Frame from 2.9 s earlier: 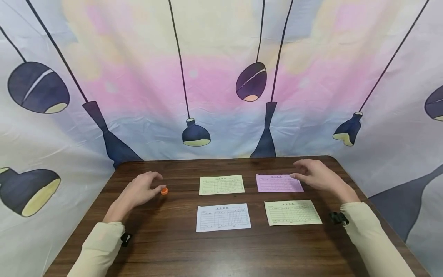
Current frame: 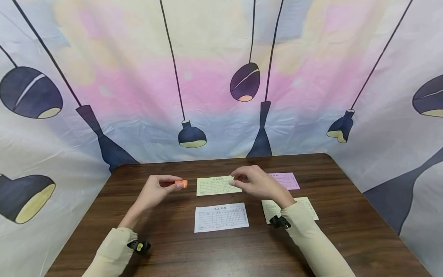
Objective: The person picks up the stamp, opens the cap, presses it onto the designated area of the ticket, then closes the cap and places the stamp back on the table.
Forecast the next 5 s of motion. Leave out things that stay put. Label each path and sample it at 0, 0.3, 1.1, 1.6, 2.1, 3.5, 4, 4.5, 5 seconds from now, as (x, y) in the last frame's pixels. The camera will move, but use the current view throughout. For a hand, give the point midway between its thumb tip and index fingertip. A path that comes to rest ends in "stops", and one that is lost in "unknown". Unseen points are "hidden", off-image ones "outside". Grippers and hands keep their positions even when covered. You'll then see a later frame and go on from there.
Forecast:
small orange stamp: (180, 184) (188, 181) (204, 182) (208, 184) (208, 184) (207, 186) (205, 186) (198, 188) (186, 186)
round orange stamp cap with white inside: (186, 184) (194, 181) (210, 182) stops
left hand: (176, 184) (185, 182) (200, 183) (204, 185) (205, 185) (203, 186) (201, 187) (193, 189) (181, 185)
right hand: (225, 182) (220, 180) (211, 185) (208, 185) (206, 186) (205, 187) stops

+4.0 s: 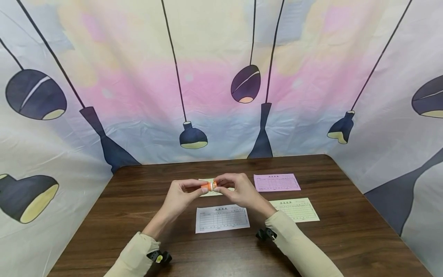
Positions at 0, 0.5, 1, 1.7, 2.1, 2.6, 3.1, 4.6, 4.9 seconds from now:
small orange stamp: (206, 186) (200, 188) (188, 186) (164, 179) (156, 178) (150, 179) (147, 179) (139, 182) (139, 182)
round orange stamp cap with white inside: (215, 185) (215, 185) (212, 184) (203, 188) (196, 191) (185, 196) (175, 201) (175, 207) (175, 207)
left hand: (202, 188) (194, 189) (182, 186) (158, 180) (148, 179) (142, 179) (140, 180) (130, 183) (131, 183)
right hand: (207, 188) (207, 188) (205, 188) (196, 192) (188, 195) (177, 199) (167, 203) (166, 211) (166, 209)

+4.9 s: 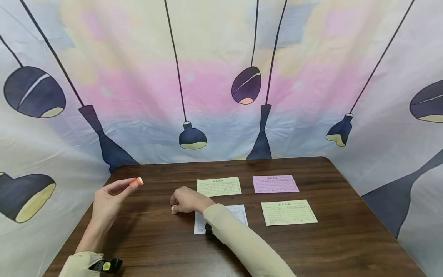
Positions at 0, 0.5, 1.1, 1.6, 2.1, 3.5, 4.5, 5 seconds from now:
small orange stamp: (138, 182) (139, 184) (143, 186) (152, 188) (165, 185) (200, 184) (214, 177) (221, 173)
left hand: (130, 183) (131, 185) (135, 186) (145, 188) (158, 184) (196, 185) (211, 176) (218, 171)
right hand: (164, 209) (165, 208) (181, 202) (196, 196) (208, 193) unknown

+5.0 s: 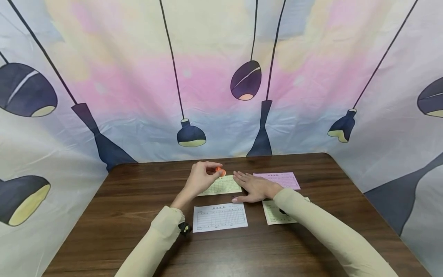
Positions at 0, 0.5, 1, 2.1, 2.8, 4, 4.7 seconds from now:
small orange stamp: (221, 172) (229, 168) (233, 173) (232, 180) stops
left hand: (217, 169) (226, 166) (231, 173) (231, 182) (230, 186) stops

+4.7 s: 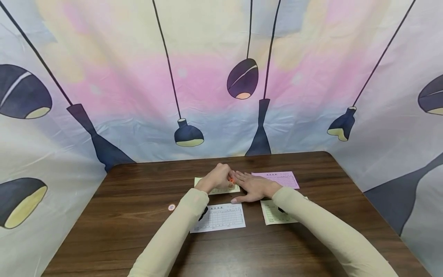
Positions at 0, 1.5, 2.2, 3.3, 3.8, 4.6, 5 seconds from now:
small orange stamp: (230, 180) (231, 180) (231, 178) (221, 183) (225, 181) (236, 179) (241, 181)
left hand: (228, 187) (228, 188) (231, 180) (220, 186) (223, 184) (235, 182) (240, 184)

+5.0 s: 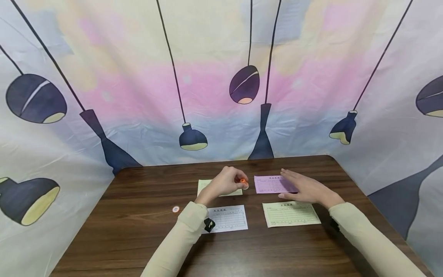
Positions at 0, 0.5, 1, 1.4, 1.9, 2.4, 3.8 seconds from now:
small orange stamp: (244, 182) (245, 184) (247, 186) (248, 186) (253, 183) (262, 179) (289, 182)
left hand: (243, 186) (245, 187) (246, 189) (247, 190) (253, 187) (261, 182) (288, 184)
right hand: (276, 185) (285, 186) stops

